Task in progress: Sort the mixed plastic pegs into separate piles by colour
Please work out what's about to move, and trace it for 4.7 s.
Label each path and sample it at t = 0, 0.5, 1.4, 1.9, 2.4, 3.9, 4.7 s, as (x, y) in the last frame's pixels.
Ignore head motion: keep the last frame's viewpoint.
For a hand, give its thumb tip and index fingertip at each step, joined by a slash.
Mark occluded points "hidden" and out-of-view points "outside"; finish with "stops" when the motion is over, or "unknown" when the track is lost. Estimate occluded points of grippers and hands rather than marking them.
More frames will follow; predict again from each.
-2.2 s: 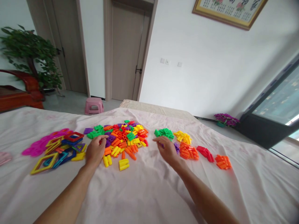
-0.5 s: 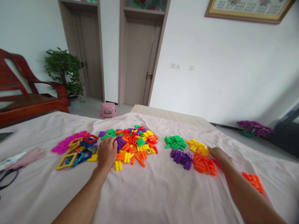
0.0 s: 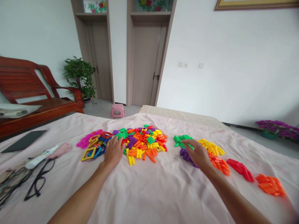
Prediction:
small yellow peg: hidden hidden hidden (160, 149) (162, 150) (218, 147) hidden
teal square magnetic tile: hidden (113, 133) (100, 135) stops
left hand: (124, 144)/(123, 138) (132, 144)/(130, 135) (121, 131)/(119, 130) (133, 128)/(134, 126) (131, 132)/(134, 129) stops
right hand: (186, 145)/(182, 143) (169, 160)/(163, 159) (170, 162)/(164, 161) (171, 162)/(164, 161) (167, 154)/(162, 150) (224, 150)/(218, 144) (152, 146)/(149, 140)

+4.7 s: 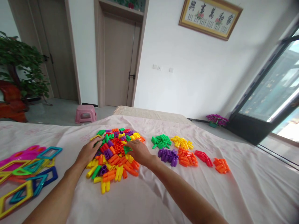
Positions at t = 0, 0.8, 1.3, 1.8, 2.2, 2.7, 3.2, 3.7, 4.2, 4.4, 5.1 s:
green peg block: (127, 149) (158, 138) hidden hidden hidden hidden hidden hidden hidden hidden hidden
orange peg: hidden hidden hidden hidden hidden (182, 141) (191, 155) hidden hidden hidden hidden
red peg: hidden hidden hidden hidden hidden hidden hidden hidden (136, 165) (135, 165) (160, 147)
right hand: (128, 153)/(125, 147) (161, 140)/(157, 136) (149, 141)/(145, 140) (116, 163)/(110, 158) (118, 163)/(115, 154) (181, 146)/(181, 140) (189, 157)/(189, 151) (188, 151)/(185, 149) (139, 169)/(135, 162) (135, 169)/(133, 162) (164, 149)/(160, 145)

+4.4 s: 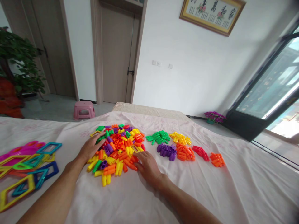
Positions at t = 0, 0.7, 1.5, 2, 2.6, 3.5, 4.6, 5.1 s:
red peg: (135, 159) (159, 142) (189, 153) hidden hidden hidden hidden hidden
purple peg block: hidden hidden hidden hidden hidden (145, 156) (166, 161) (166, 159)
right hand: (135, 163)/(132, 157) (163, 144)/(159, 141) (193, 158)/(187, 156) (192, 156)/(187, 153) (136, 165)/(132, 164) (147, 159)/(147, 155) (166, 165)/(166, 161) (175, 153)/(174, 149)

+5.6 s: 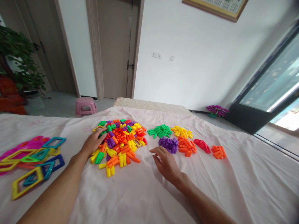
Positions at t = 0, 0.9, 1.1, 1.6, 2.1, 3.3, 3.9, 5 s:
purple peg block: (111, 144) (109, 146) (111, 145) (163, 149) (167, 152) (165, 152) (165, 152) hidden
purple peg block: hidden hidden hidden hidden hidden (113, 141) (110, 136) (159, 148)
right hand: (155, 156)/(150, 153) (108, 148)/(107, 144) (113, 149)/(113, 141) (164, 151)/(159, 145) (168, 154)/(163, 150) (129, 153)/(125, 152) (111, 148)/(108, 142) (160, 152)/(161, 147)

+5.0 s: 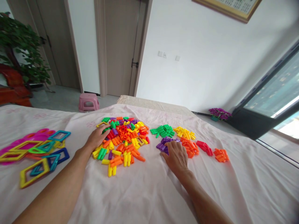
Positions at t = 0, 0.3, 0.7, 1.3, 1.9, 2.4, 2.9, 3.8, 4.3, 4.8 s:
long orange peg: (141, 159) (141, 159) (143, 159) (175, 138) (199, 154) hidden hidden hidden hidden hidden
orange peg: hidden hidden hidden hidden hidden (136, 153) (160, 146) (196, 137) hidden hidden
right hand: (163, 151)/(164, 146) (148, 158)/(149, 155) (147, 160)/(146, 160) (178, 140)/(176, 138) (203, 155)/(198, 151) (175, 148)/(171, 147) (133, 150)/(129, 147) (195, 138)/(195, 135) (202, 155)/(199, 151) unknown

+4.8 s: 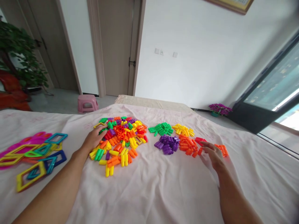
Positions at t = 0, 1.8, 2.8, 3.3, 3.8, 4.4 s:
orange peg block: (133, 153) (226, 158) stops
yellow double peg: (133, 143) (133, 143) (133, 144) (152, 140) (186, 127) hidden

